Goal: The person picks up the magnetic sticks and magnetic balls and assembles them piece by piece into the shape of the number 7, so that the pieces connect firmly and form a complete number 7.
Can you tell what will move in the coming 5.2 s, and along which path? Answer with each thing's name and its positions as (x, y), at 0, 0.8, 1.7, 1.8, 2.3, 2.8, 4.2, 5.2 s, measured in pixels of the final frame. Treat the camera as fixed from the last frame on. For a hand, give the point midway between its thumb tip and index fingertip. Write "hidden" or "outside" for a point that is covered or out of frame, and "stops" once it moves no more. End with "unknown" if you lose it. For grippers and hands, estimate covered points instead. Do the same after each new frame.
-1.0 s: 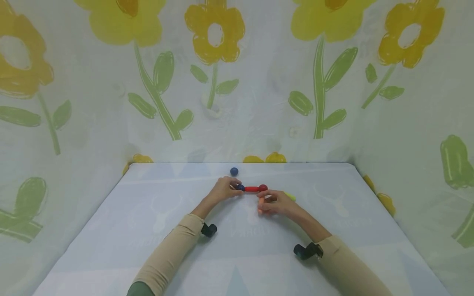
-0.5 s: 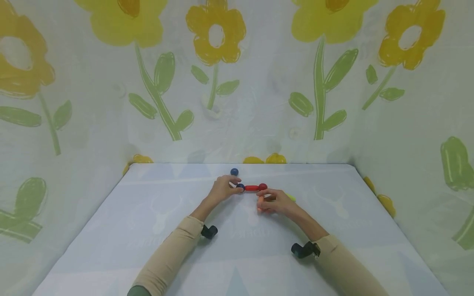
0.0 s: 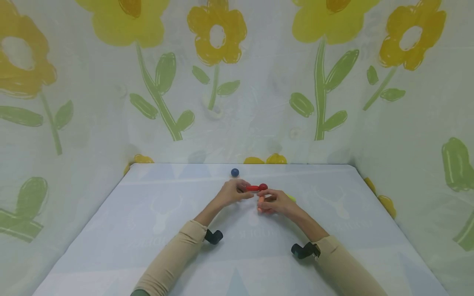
left hand: (251, 192) (258, 195) (260, 197) (260, 197) stops
right hand: (256, 201) (259, 201) (261, 204) (261, 203) (266, 205) (263, 206) (275, 194) (284, 195)

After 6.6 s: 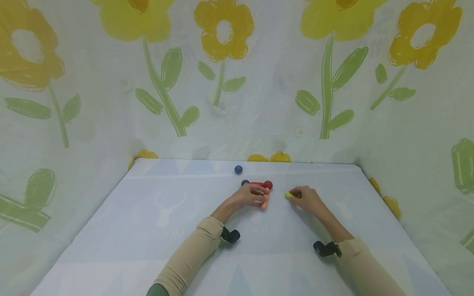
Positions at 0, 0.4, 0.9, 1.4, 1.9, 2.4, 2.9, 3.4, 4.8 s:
yellow-green magnetic stick: (290, 196) (285, 196) (283, 200) (279, 202) (280, 202) (278, 206) (274, 210) (271, 214) (265, 219)
right hand: (289, 197) (284, 198) (281, 200) (277, 201) (279, 198) (275, 203) (271, 207) (269, 211) (263, 218)

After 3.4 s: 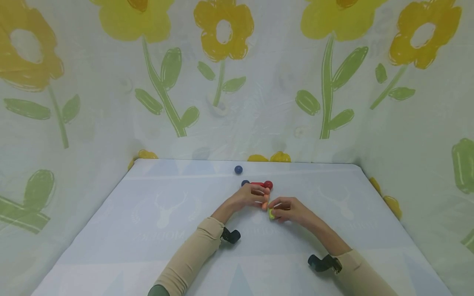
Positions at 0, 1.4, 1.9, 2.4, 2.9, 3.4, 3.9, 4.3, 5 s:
yellow-green magnetic stick: (271, 214) (265, 219) (265, 218) (264, 218) (263, 217) (261, 216) stops

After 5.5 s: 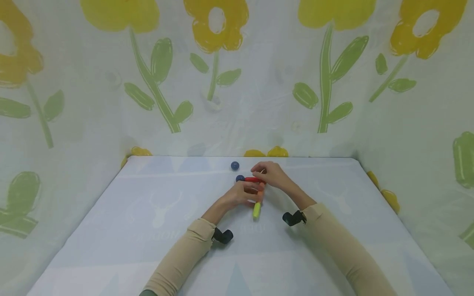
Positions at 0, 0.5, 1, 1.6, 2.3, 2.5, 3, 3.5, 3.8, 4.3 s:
blue magnetic ball: (235, 165) (235, 165) (235, 165) (238, 166) (249, 167) (251, 167) (255, 167) (264, 167) (266, 170) (265, 175)
right hand: (251, 173) (247, 170) (242, 167) (241, 166) (247, 169) (248, 169) (252, 169) (261, 168) (263, 170) (263, 176)

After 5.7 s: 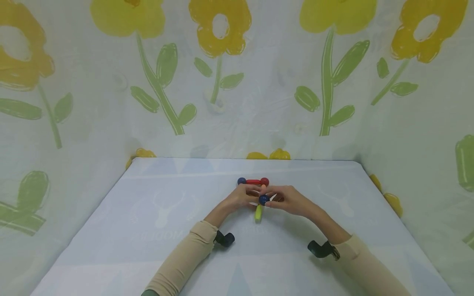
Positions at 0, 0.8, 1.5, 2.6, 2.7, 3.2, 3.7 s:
blue magnetic ball: (264, 200) (262, 214) (259, 222) (256, 224) stops
right hand: (262, 202) (259, 216) (257, 225) (253, 227) stops

